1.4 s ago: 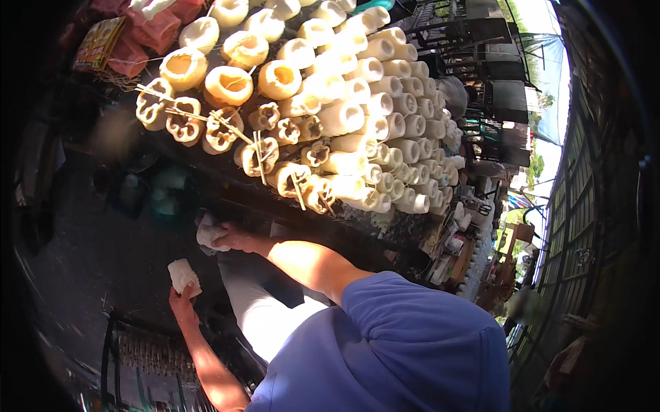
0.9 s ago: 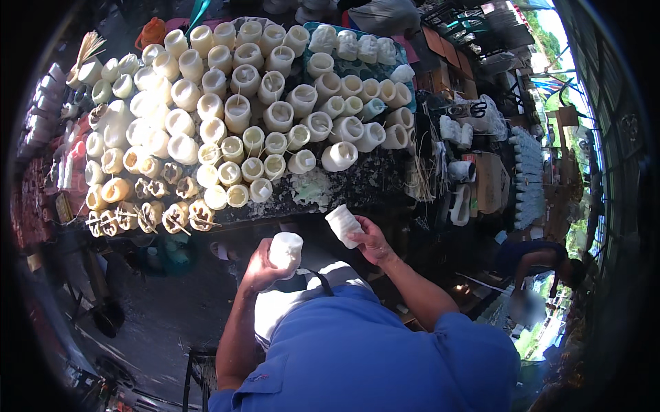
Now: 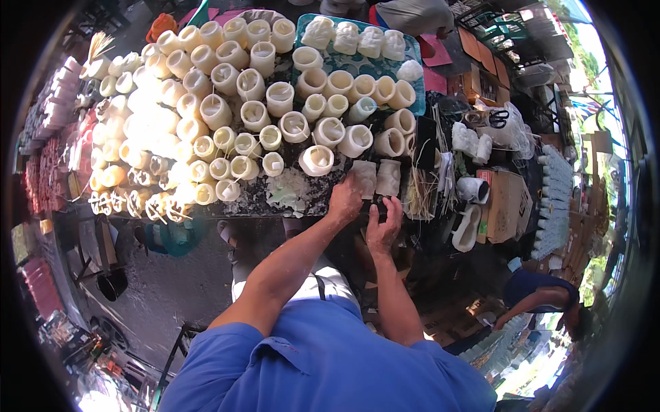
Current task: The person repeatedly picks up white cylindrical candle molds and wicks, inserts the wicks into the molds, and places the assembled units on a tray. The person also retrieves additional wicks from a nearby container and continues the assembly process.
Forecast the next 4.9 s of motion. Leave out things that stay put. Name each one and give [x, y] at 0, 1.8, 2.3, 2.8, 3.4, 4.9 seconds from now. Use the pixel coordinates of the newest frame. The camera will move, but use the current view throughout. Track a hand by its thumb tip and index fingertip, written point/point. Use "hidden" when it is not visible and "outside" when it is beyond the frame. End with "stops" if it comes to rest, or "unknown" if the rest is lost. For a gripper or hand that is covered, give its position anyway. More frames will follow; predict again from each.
white rubber candle mold: hidden hidden [192, 230] [179, 226] [175, 251] [181, 272]
white rubber candle mold: hidden hidden hidden [177, 238] [178, 264] [185, 287]
white rubber candle mold: hidden [177, 223] [177, 223] [177, 223] [177, 223] [191, 233]
left hand: [362, 194]/[354, 177] [195, 224]/[197, 227] [195, 223]/[192, 225] [177, 243]/[178, 235] [176, 272]/[177, 256] [180, 296]/[183, 280]
right hand: [372, 207]/[382, 200] [201, 246]/[200, 234] [197, 235]/[195, 219] [183, 228]/[177, 214] [190, 232]/[194, 226] [200, 230]/[191, 229]

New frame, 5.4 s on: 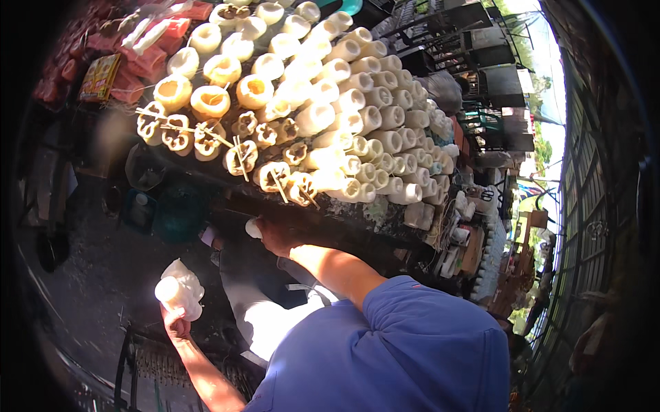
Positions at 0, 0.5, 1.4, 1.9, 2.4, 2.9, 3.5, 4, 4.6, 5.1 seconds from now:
white rubber candle mold: [186, 280] [355, 282] [408, 246] [403, 243] [386, 222] [397, 217] stops
white rubber candle mold: [173, 296] [361, 262] [405, 235] [400, 234] [380, 236] [369, 237] [362, 207] [366, 211] stops
white rubber candle mold: [254, 228] [392, 261] [429, 218] [428, 216] [428, 216] [428, 216] [423, 212] [419, 234] [406, 235] [407, 235]
left hand: [178, 310]/[171, 283] [357, 290]/[355, 261] [406, 228]/[404, 227] [400, 224]/[397, 227] [388, 235]/[371, 229] [375, 236]/[354, 230] [355, 216]/[363, 194] [398, 238]/[386, 221] [403, 239]/[397, 227] [401, 237]/[401, 229]
right hand: [267, 234]/[260, 223] [392, 262]/[393, 265] [425, 233]/[427, 230] [401, 258]/[395, 228] [377, 235]/[395, 215] [403, 229]/[417, 217] [409, 219]/[433, 204] [408, 235]/[425, 229] [410, 240]/[408, 232] [410, 241]/[407, 236]

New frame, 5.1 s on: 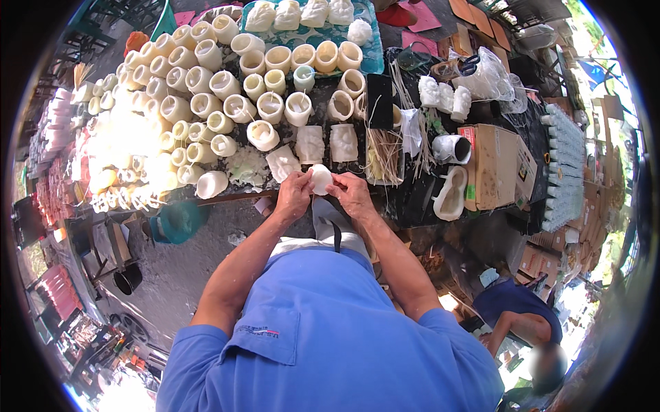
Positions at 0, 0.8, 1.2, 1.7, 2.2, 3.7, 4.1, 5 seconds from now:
white rubber candle mold: [320, 179] [321, 177] [321, 176] [321, 175] [324, 179] [328, 181] [321, 182] [322, 199]
left hand: [312, 184]/[313, 172] [309, 177]/[309, 174] [308, 174]/[306, 173] [313, 177]/[314, 177] [308, 176]/[313, 178] [311, 177]/[318, 182] [309, 182]/[311, 183] [301, 194]/[310, 192]
right hand: [328, 185]/[330, 178] [333, 176]/[330, 174] [335, 173]/[330, 173] [334, 172]/[328, 174] [342, 176]/[338, 175] [333, 175]/[329, 170] [333, 178]/[329, 178] [339, 190]/[331, 195]

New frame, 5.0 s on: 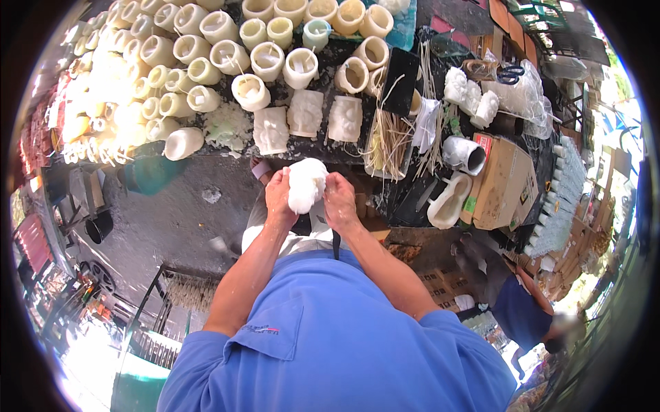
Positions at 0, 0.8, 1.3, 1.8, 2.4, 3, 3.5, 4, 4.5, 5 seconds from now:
white rubber candle mold: [307, 177] [292, 148] [277, 157] [274, 142] [177, 116] [251, 160] [286, 170] [202, 185] [175, 206] [168, 229]
white figurine candle: [301, 202] [285, 187] [268, 204] [306, 175] [312, 189] [442, 72] [439, 80] stops
left hand: [285, 166]/[296, 166] [265, 152]/[278, 140] [246, 146]/[262, 148] [258, 132]/[263, 134] [180, 116]/[173, 114] [248, 158]/[241, 147] [267, 161]/[281, 147] [199, 186]/[193, 188] [177, 218]/[171, 217] [161, 234]/[160, 233]
right hand: [329, 171]/[318, 174] [311, 175]/[303, 139] [307, 154]/[290, 155] [331, 152]/[298, 153] [329, 196]/[304, 171] [428, 72]/[450, 76] [305, 168]/[288, 149] [203, 183]/[208, 168] [182, 221]/[183, 214] [180, 240]/[185, 220]

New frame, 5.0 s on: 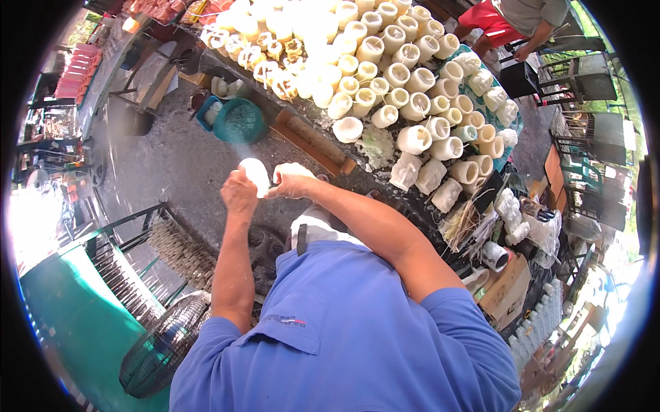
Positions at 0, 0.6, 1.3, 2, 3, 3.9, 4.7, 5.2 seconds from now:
white rubber candle mold: [405, 171] [405, 171] [405, 171] [398, 175] [402, 188] [401, 184] [393, 185] [407, 180]
white rubber candle mold: [255, 177] [352, 124] [484, 122] [499, 124] stops
left hand: [244, 176]/[242, 175] [336, 168]/[340, 154] [389, 190]/[380, 173] [393, 187]/[383, 173] [395, 188]/[396, 178] [394, 184]/[396, 175] [380, 171]/[373, 172] [387, 182]/[392, 175]
right hand: [268, 195]/[280, 183] [358, 121]/[356, 107] [495, 114]/[499, 117] [395, 183]/[411, 163] [403, 190]/[404, 186] [406, 188]/[404, 185] [401, 195]/[398, 198] [408, 203]/[408, 187]

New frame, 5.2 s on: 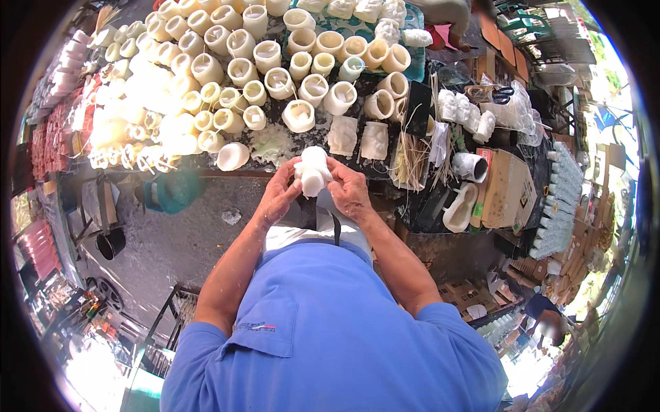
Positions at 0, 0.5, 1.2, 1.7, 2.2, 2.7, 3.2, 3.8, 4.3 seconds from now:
white rubber candle mold: [312, 163] [296, 151] [299, 162] [295, 168] [290, 166] [270, 165] [270, 194] [269, 188] [286, 183]
white figurine candle: [311, 184] [298, 169] [298, 185] [296, 196] [307, 197] [335, 198] [370, 13] [462, 109] [463, 107]
left hand: [296, 177]/[301, 164] [274, 147]/[284, 149] [275, 160]/[289, 150] [269, 155]/[284, 158] [270, 149]/[280, 162] [249, 150]/[253, 150] [238, 180]/[254, 179] [243, 170]/[260, 165] [271, 163]/[277, 156]
right hand: [332, 181]/[324, 165] [318, 154]/[311, 149] [316, 153]/[312, 157] [313, 171]/[306, 163] [317, 144]/[295, 157] [338, 221]/[309, 171] [358, 10]/outside [454, 112]/[470, 94] [444, 110]/[462, 97]

